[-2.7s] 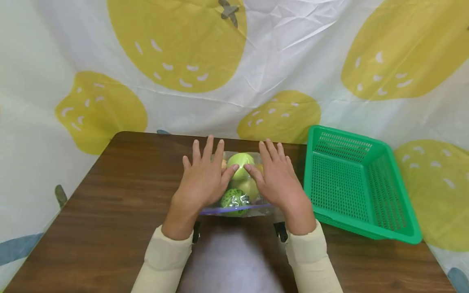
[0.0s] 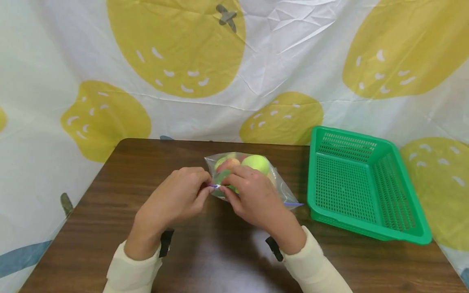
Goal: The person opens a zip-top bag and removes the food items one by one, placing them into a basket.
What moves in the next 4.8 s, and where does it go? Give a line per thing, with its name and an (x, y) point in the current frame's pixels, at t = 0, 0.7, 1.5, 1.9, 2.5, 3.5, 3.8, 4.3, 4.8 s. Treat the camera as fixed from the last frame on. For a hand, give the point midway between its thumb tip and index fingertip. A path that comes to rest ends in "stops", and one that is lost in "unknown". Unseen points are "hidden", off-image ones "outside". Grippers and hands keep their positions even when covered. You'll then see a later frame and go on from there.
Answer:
clear zip-top bag with purple zipper: (247, 174) (245, 175) (239, 176) (234, 177) (230, 175) (231, 172) (232, 175) (234, 185) (237, 183)
green fruit with dark speckles: hidden hidden (238, 193) (238, 187) (233, 179) (228, 175) (235, 188) (235, 201) (231, 201)
light green pear: (256, 166) (254, 166) (253, 165) (252, 163) (244, 159) (238, 157) (240, 161) (240, 167) (240, 167)
dark green avocado: (221, 178) (221, 178) (221, 180) (217, 178) (208, 177) (205, 179) (213, 184) (214, 196) (214, 196)
left hand: (209, 189) (209, 186) (203, 179) (198, 175) (187, 169) (181, 169) (197, 182) (200, 190) (197, 187)
right hand: (220, 186) (220, 186) (231, 182) (239, 180) (254, 171) (280, 161) (274, 169) (271, 180) (229, 198)

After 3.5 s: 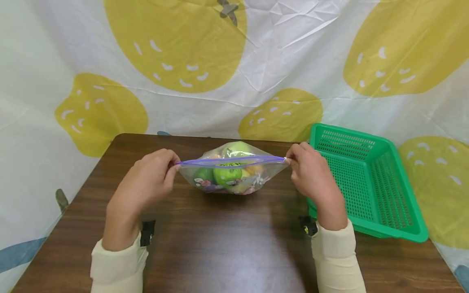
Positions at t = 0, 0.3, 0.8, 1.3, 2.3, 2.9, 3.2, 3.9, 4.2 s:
clear zip-top bag with purple zipper: (230, 169) (232, 173) (234, 182) (236, 180) (235, 180) (235, 182) (233, 183) (236, 183) (237, 183)
green fruit with dark speckles: (228, 173) (235, 186) (234, 198) (230, 199) (235, 203) (243, 195) (254, 183) (299, 152) (303, 143)
light green pear: (237, 155) (239, 158) (239, 164) stops
dark green avocado: (204, 176) (212, 182) (213, 194) stops
left hand: (180, 166) (196, 180) (199, 188) (196, 184) (198, 186) (196, 186) stops
right hand: (280, 159) (274, 166) (271, 177) (228, 196) (232, 201) (241, 193) (251, 182) (289, 156) (295, 147)

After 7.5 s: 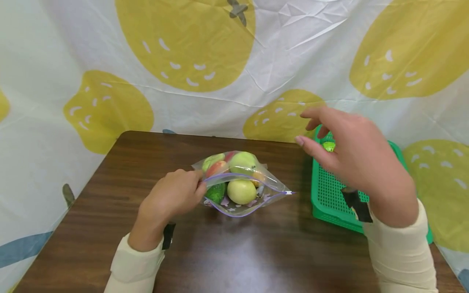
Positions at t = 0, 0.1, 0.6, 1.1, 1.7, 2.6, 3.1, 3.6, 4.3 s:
clear zip-top bag with purple zipper: (240, 182) (240, 182) (241, 177) (239, 175) stops
light green pear: (243, 164) (243, 164) (243, 164) (243, 164) (241, 164) (240, 168) (238, 171) (239, 179) (244, 187)
left hand: (199, 184) (199, 184) (203, 180) (210, 177) (216, 171) (216, 175) (215, 173) (205, 178) (205, 179)
right hand: (292, 131) (288, 142) (237, 195) (228, 185) (237, 173) (235, 168) (237, 174) (235, 176) (238, 183)

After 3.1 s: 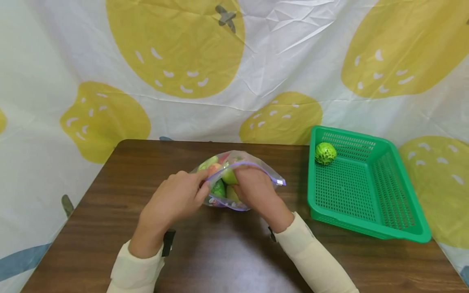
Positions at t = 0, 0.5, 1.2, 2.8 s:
light green pear: (232, 174) (232, 182) (236, 189) hidden
left hand: (209, 177) (200, 182) (200, 183) unknown

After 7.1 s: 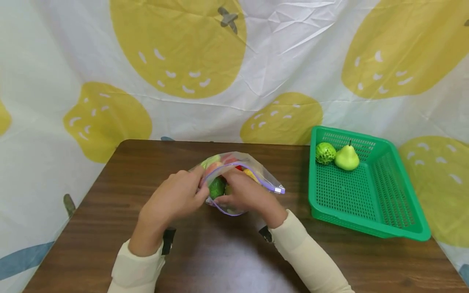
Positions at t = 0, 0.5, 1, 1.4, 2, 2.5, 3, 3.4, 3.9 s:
dark green avocado: hidden (217, 190) (217, 190) (219, 188) (224, 190) (230, 195) (234, 190) (240, 181) (265, 163)

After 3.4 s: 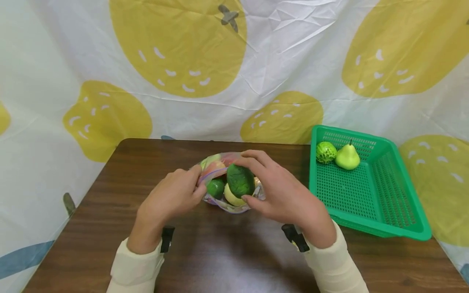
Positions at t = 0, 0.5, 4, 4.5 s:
dark green avocado: (240, 180) (265, 162) hidden (367, 167)
right hand: (234, 177) (257, 163) (355, 165) unknown

